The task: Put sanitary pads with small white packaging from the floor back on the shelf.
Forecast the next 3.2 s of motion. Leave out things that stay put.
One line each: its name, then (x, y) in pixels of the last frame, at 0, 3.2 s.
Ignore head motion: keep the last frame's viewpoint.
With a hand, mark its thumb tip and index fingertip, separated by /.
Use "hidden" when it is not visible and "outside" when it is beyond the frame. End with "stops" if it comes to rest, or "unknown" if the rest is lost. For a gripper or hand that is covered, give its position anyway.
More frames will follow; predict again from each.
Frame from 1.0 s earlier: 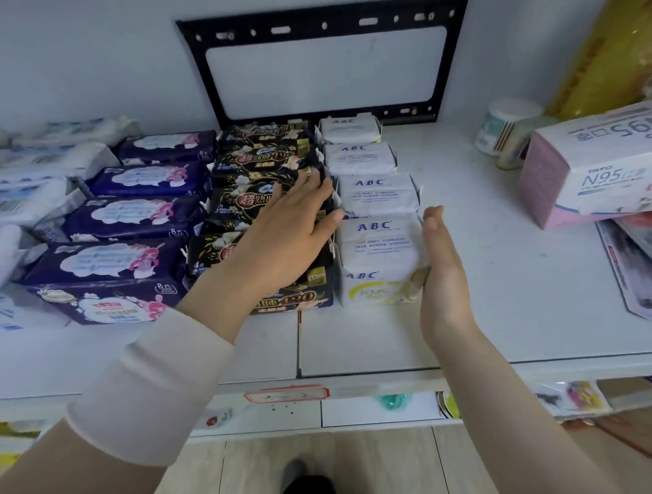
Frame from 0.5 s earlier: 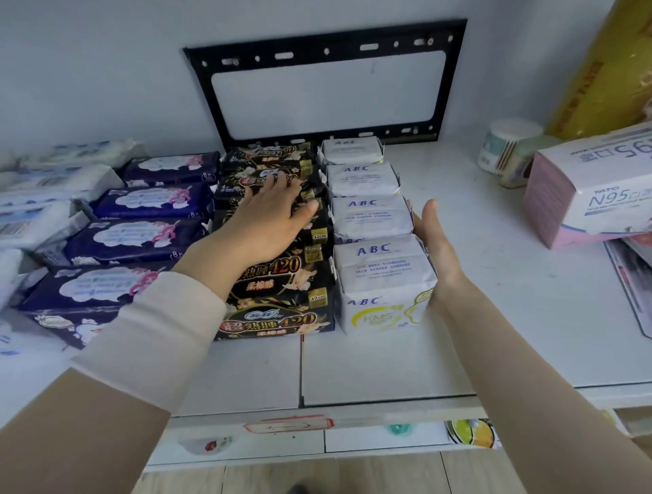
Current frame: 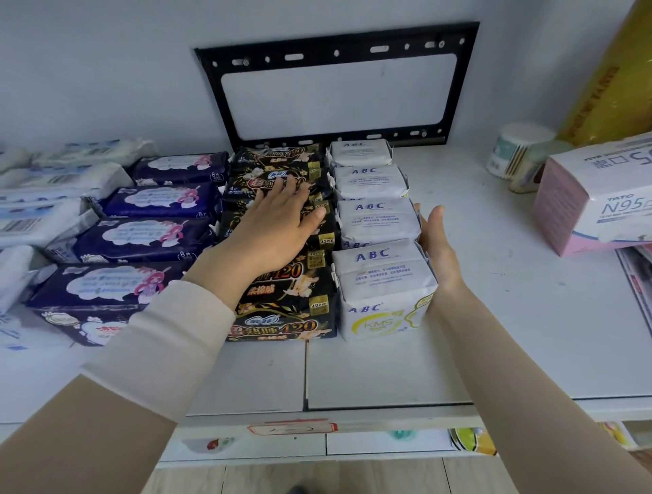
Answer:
left hand: (321, 208)/(307, 178) (294, 264)/(299, 205)
right hand: (426, 203)/(386, 221) (443, 193)/(414, 192)

